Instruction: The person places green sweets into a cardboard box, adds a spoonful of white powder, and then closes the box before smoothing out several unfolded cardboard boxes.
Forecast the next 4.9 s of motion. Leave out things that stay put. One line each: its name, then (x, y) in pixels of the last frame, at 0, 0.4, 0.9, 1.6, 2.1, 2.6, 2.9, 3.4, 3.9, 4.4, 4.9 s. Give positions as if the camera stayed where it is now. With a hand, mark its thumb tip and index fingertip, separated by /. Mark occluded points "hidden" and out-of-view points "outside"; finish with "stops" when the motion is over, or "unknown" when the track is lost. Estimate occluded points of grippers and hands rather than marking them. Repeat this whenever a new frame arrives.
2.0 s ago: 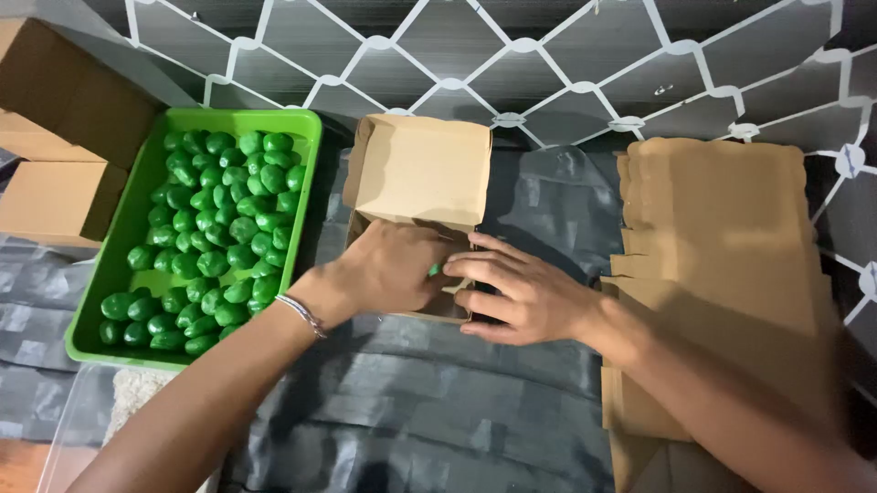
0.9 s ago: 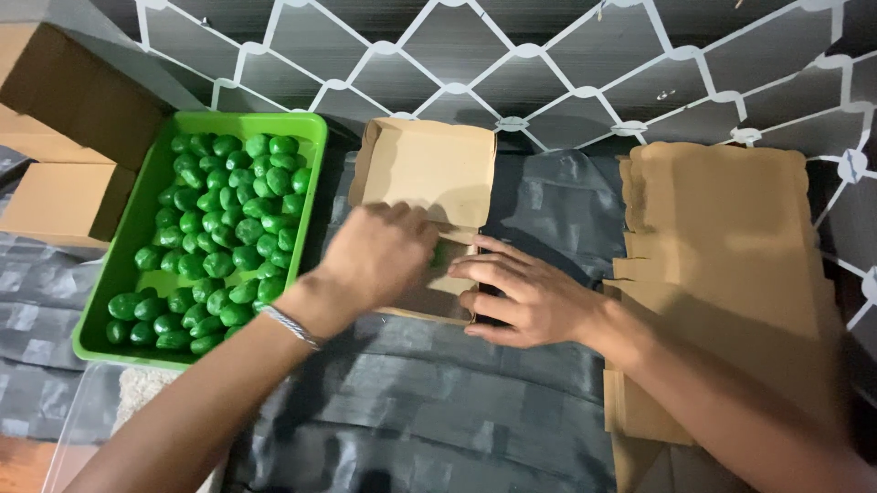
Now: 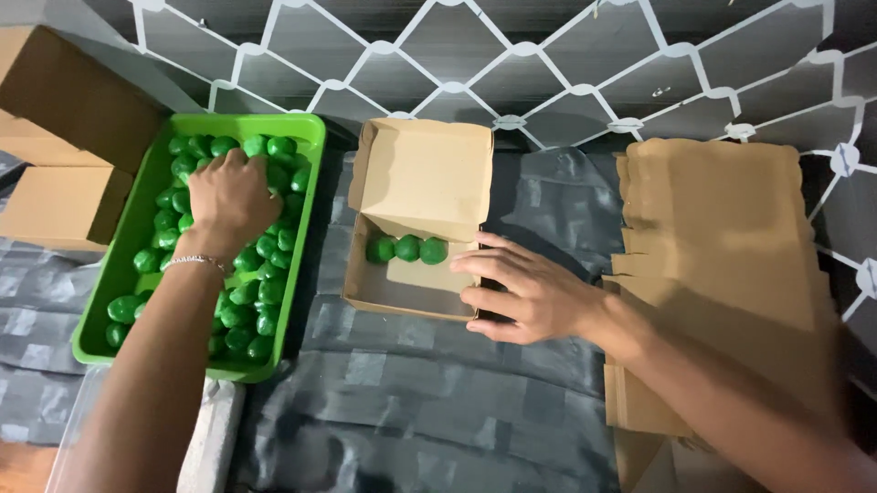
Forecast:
round green sweet: hidden hidden (390, 227) (435, 243) (464, 253) stops
round green sweet: hidden hidden hidden hidden hidden hidden hidden (288, 159) (409, 267) (390, 293) (390, 284)
left hand: (277, 191)/(253, 177) (272, 198)/(252, 180) (378, 247)/(387, 208) (444, 255)/(454, 245) (446, 250)/(443, 253) (282, 174)/(265, 165) (277, 187)/(263, 168) (296, 169)/(287, 151) (380, 285)/(416, 247) (366, 290)/(396, 280) (385, 297)/(395, 267)

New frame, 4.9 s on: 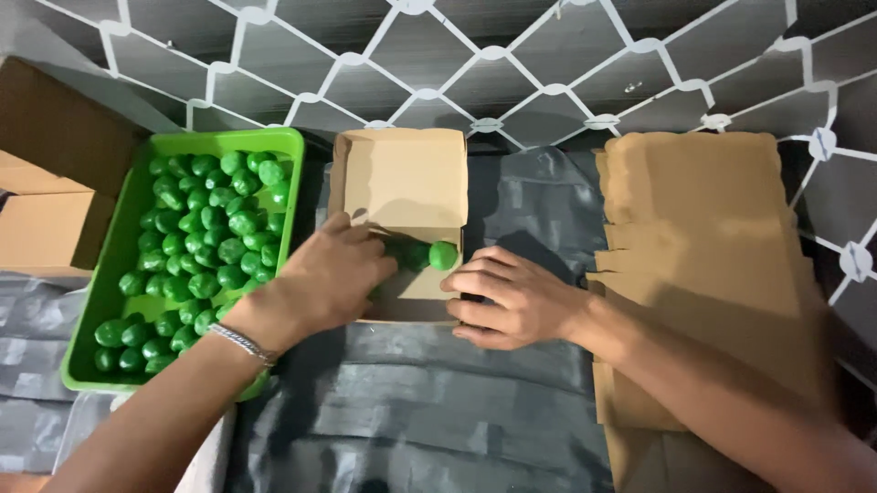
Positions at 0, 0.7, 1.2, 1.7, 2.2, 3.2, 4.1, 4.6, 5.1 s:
round green sweet: (271, 173) (271, 173) (269, 176) (307, 203) (365, 244) hidden (390, 278) stops
round green sweet: hidden hidden hidden hidden hidden (280, 195) (278, 190) (254, 173) (420, 282)
left hand: (368, 304)/(376, 274) (364, 242)/(365, 243) (262, 195)/(272, 164) (259, 184)/(248, 175) (356, 252)/(354, 244) (387, 271)/(404, 271) (277, 205)/(275, 182) (265, 195)/(259, 166) (401, 294)/(419, 269)

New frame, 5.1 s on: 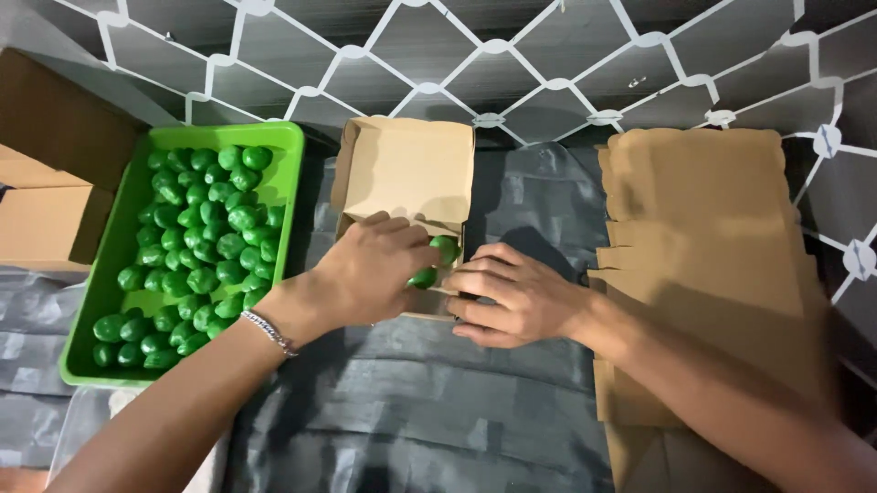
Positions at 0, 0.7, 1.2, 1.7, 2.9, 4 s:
round green sweet: hidden hidden hidden (261, 189) hidden (447, 278)
left hand: (404, 290)/(422, 265) (398, 252)/(410, 248) (256, 239)/(272, 208) (266, 199)/(256, 182) (426, 275)/(430, 278) (393, 489)/(378, 446)
right hand: (452, 328)/(446, 304) (452, 326)/(450, 305) (454, 317)/(448, 301) (454, 326)/(443, 303) (469, 312)/(449, 296) (464, 318)/(455, 315)

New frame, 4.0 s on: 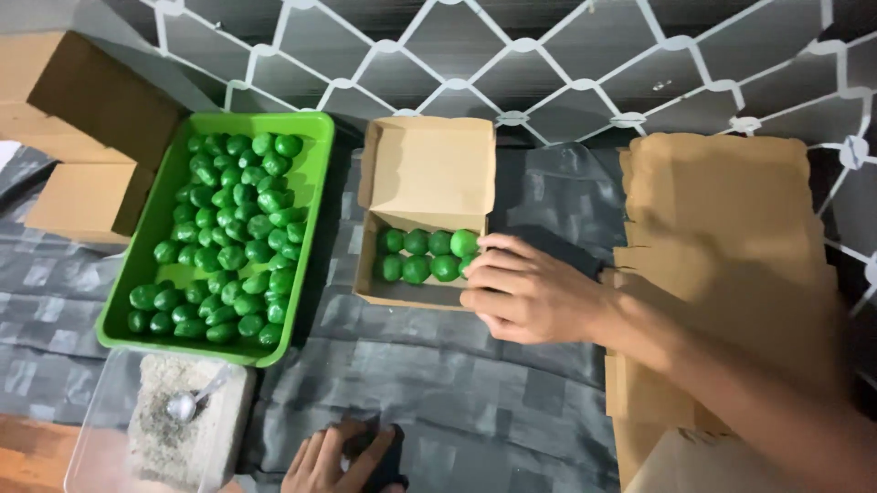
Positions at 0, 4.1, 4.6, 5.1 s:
open cardboard box with lid: (425, 216) (360, 260) stops
metal spoon: (196, 398) (212, 380) (251, 336) (316, 309)
right hand: (482, 306)/(474, 302) (249, 353)/(264, 372) (307, 286)/(320, 323) (383, 275)/(372, 291)

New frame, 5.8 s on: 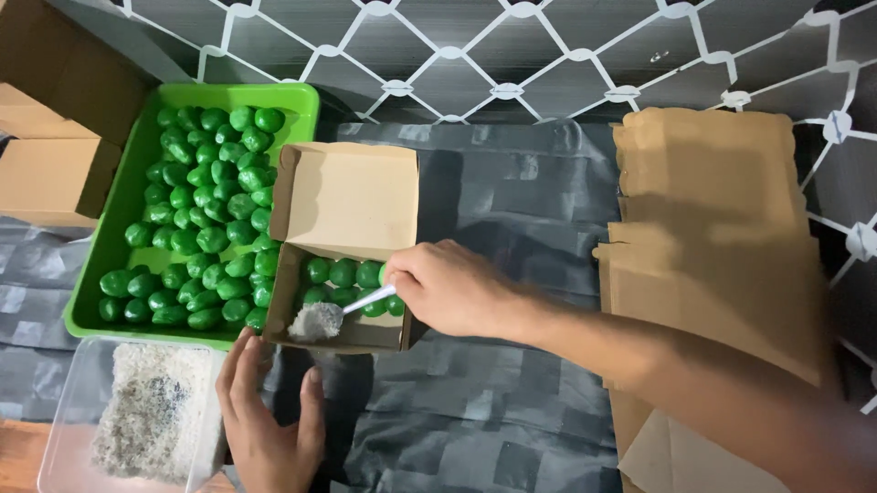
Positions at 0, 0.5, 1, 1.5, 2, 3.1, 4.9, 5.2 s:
metal spoon: (347, 310) (351, 319) (357, 324) (365, 326) (378, 332) (399, 334) (164, 390) (175, 362)
left hand: (314, 378)/(251, 343) (319, 376)/(277, 336) (323, 379)/(279, 337) (324, 377)/(279, 337) (320, 379)/(276, 338) (316, 380)/(274, 339) (332, 396)/(266, 358) (337, 386)/(270, 354)
right hand: (401, 281)/(407, 301) (402, 302)/(401, 316) (411, 328)/(422, 330) (427, 338)/(417, 328) (444, 358)/(430, 338) (465, 369)/(441, 341) (211, 371)/(236, 380) (240, 326)/(259, 359)

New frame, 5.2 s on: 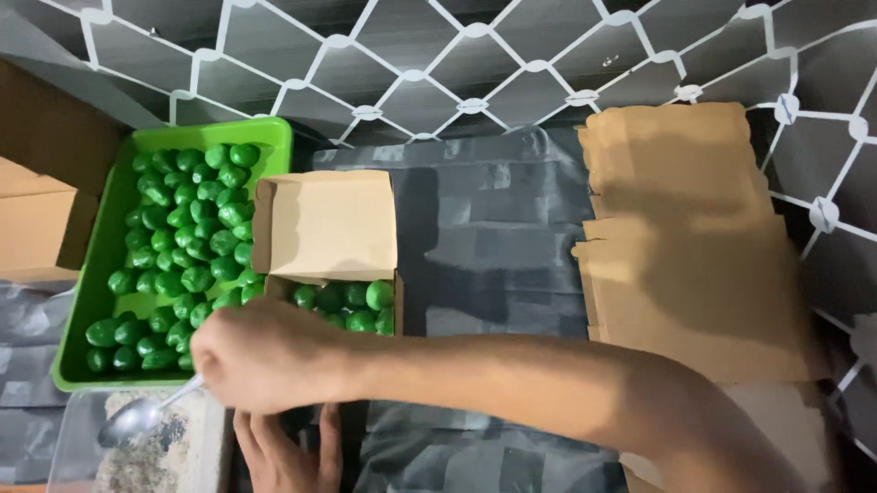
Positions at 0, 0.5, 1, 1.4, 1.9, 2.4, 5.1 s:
metal spoon: (160, 407) (306, 327) (216, 382) (193, 419) (170, 457) (145, 424) (183, 446)
left hand: (331, 412)/(259, 388) (325, 412)/(250, 384) (323, 416)/(257, 386) (329, 434)/(284, 397) (329, 432)/(283, 395) (326, 414)/(271, 384) unknown
right hand: (223, 363)/(245, 393) (367, 295)/(362, 313) (285, 349)/(282, 373) (190, 429)/(181, 413) (204, 431)/(227, 431) (207, 372)/(223, 397) (236, 464)/(234, 433)

